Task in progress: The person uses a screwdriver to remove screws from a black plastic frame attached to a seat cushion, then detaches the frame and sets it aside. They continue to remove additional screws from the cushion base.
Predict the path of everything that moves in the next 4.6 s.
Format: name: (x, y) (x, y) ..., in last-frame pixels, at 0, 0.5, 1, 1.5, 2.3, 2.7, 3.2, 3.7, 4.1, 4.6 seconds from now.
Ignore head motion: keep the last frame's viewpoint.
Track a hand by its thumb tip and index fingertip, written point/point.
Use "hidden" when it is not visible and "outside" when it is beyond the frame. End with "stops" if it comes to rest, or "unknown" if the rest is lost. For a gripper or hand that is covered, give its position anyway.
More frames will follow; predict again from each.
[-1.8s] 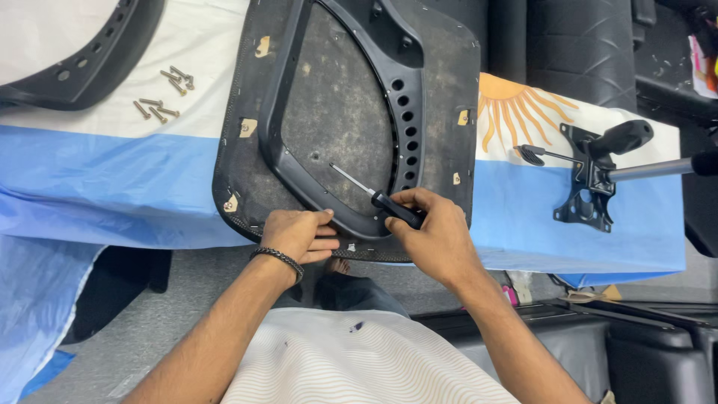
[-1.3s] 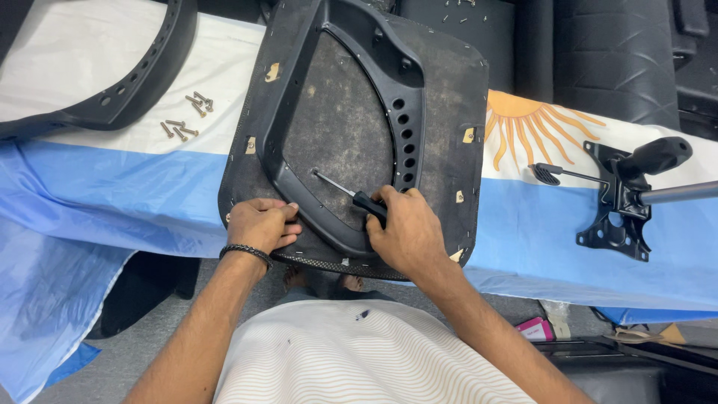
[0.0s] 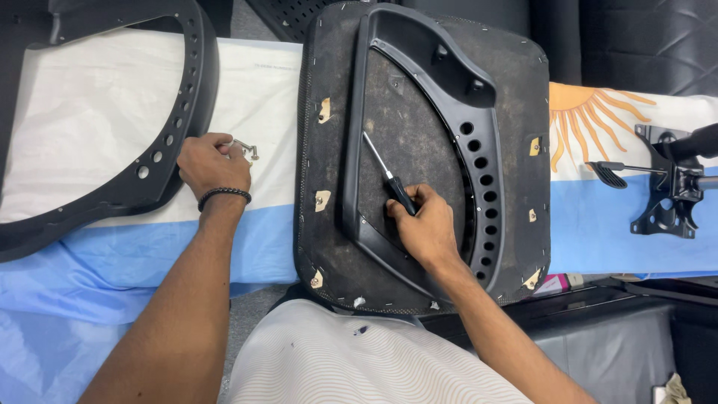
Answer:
black-handled screwdriver: (394, 184) (392, 181) (404, 187) (449, 223) (466, 253) stops
black plastic armrest frame: (424, 155) (421, 151) (403, 161) stops
left hand: (235, 149)/(230, 143) (239, 149)/(237, 151) (226, 138)/(219, 138) (374, 264)/(371, 256) (396, 270)/(391, 274) (393, 268)/(388, 265) (398, 273)/(394, 269) (389, 268)/(391, 265) (394, 273)/(387, 259) (396, 273)/(394, 261)
right hand: (392, 203)/(399, 203) (390, 199)/(395, 202) (403, 205)/(402, 211) (449, 241)/(449, 251) (471, 270)/(469, 279) stops

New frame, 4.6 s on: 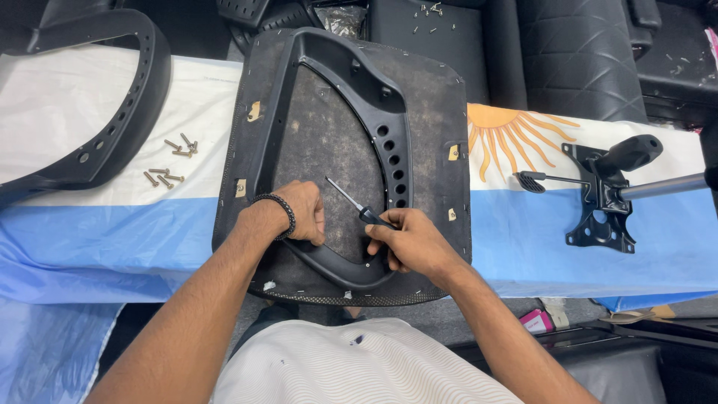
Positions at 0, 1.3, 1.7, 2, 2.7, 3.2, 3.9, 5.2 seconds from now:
left hand: (313, 244)/(315, 235) (317, 238)/(312, 240) (312, 234)/(310, 232) (314, 236)/(311, 234) (313, 237)/(309, 235) (313, 236)/(308, 233) (312, 230)/(309, 233) (306, 228)/(304, 232)
right hand: (371, 229)/(373, 240) (394, 245)/(391, 221) (396, 226)/(387, 200) (390, 229)/(381, 203) (386, 215)/(376, 194) stops

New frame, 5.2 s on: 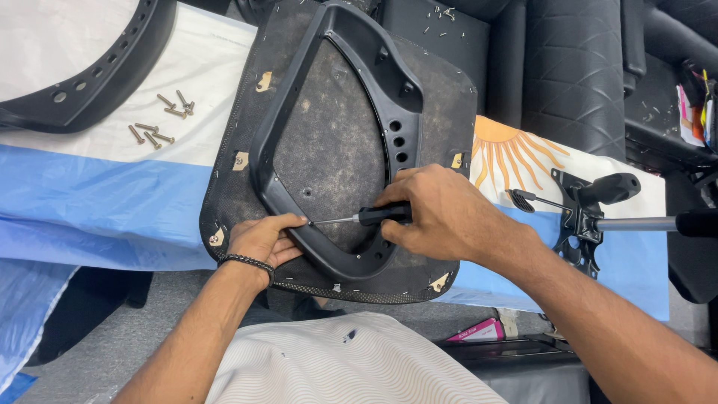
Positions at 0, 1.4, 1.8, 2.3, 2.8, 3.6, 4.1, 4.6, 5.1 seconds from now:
black-handled screwdriver: (367, 217) (367, 217) (361, 216) (356, 219) (357, 222) (357, 231) (355, 230) (357, 229) (351, 226)
right hand: (394, 230)/(385, 205) (388, 222)/(384, 207) (380, 214)/(389, 218) (403, 220)/(380, 202) (392, 234)/(385, 217) (392, 246)/(378, 218) (394, 246)/(378, 218) (391, 242)/(378, 215) (389, 233)/(363, 209)

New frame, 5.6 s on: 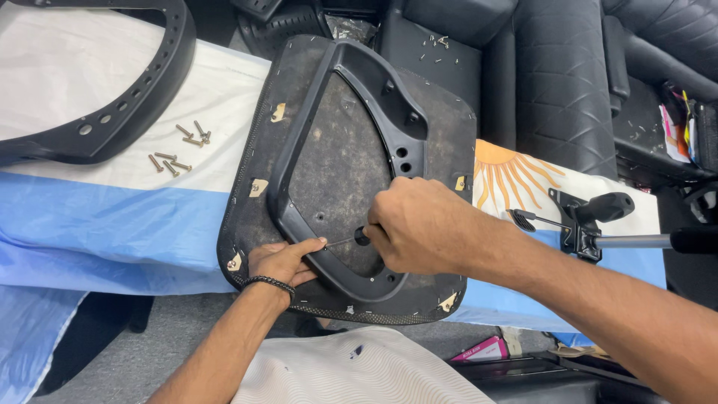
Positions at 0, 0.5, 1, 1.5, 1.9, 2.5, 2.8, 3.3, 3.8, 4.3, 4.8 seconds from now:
right hand: (378, 229)/(398, 238) (372, 226)/(396, 233) (377, 223)/(396, 222) (385, 230)/(406, 228) (404, 218)/(418, 240) (377, 229)/(399, 240) (397, 249)/(392, 218) (370, 215)/(386, 225) (399, 236)/(380, 221) (383, 239)/(406, 230) (373, 226)/(400, 221)

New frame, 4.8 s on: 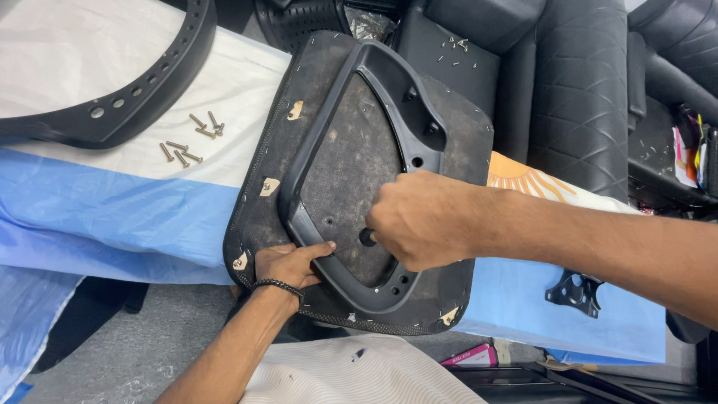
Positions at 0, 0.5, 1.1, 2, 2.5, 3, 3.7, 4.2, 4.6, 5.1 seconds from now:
black-handled screwdriver: (367, 237) (369, 246) (374, 241) (375, 242) (367, 243) (367, 242) (359, 236) (361, 242) (363, 238) (389, 227)
right hand: (385, 238)/(412, 235) (413, 245)/(379, 229) (397, 241)/(416, 227) (409, 262)/(397, 228) (382, 244)/(395, 244) (409, 248)/(387, 230) (385, 228)/(404, 235) (398, 246)/(386, 238) (386, 229)/(387, 233) (415, 236)/(399, 219)

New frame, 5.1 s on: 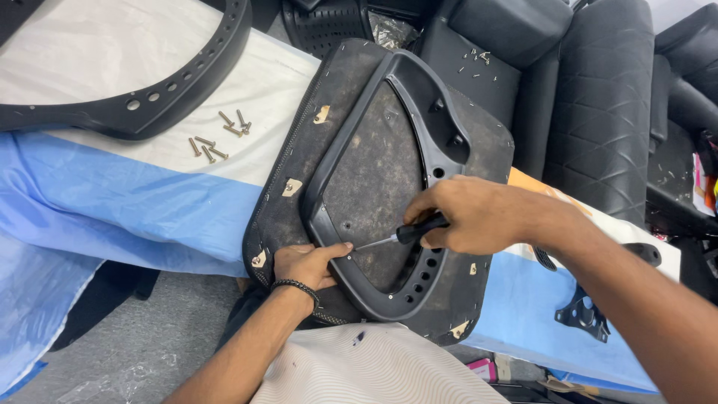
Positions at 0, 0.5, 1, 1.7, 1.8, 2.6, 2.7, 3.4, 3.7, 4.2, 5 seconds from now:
black-handled screwdriver: (406, 233) (443, 249) (462, 267) (428, 294) (420, 285) (224, 169) (227, 137) (227, 89) (225, 90) (225, 94) (316, 50)
black plastic armrest frame: (386, 182) (386, 188) (394, 201) (370, 216) (363, 205) (102, 56) (96, 46) (88, 52) (81, 66) (63, 73) (188, 62)
left hand: (348, 247)/(338, 257) (347, 265)/(333, 263) (345, 268)/(335, 265) (292, 275)/(290, 265) (275, 269)/(277, 254) outside outside (6, 120)/outside (13, 140)/outside outside outside
right hand: (432, 244)/(415, 226) (437, 271)/(443, 238) (422, 266)/(442, 272) (419, 269)/(413, 285) (413, 257)/(404, 270) (181, 140)/(203, 146) (176, 123)/(199, 125) (185, 89)/(200, 100) (189, 92)/(204, 100) (177, 93)/(214, 99) (287, 50)/(303, 52)

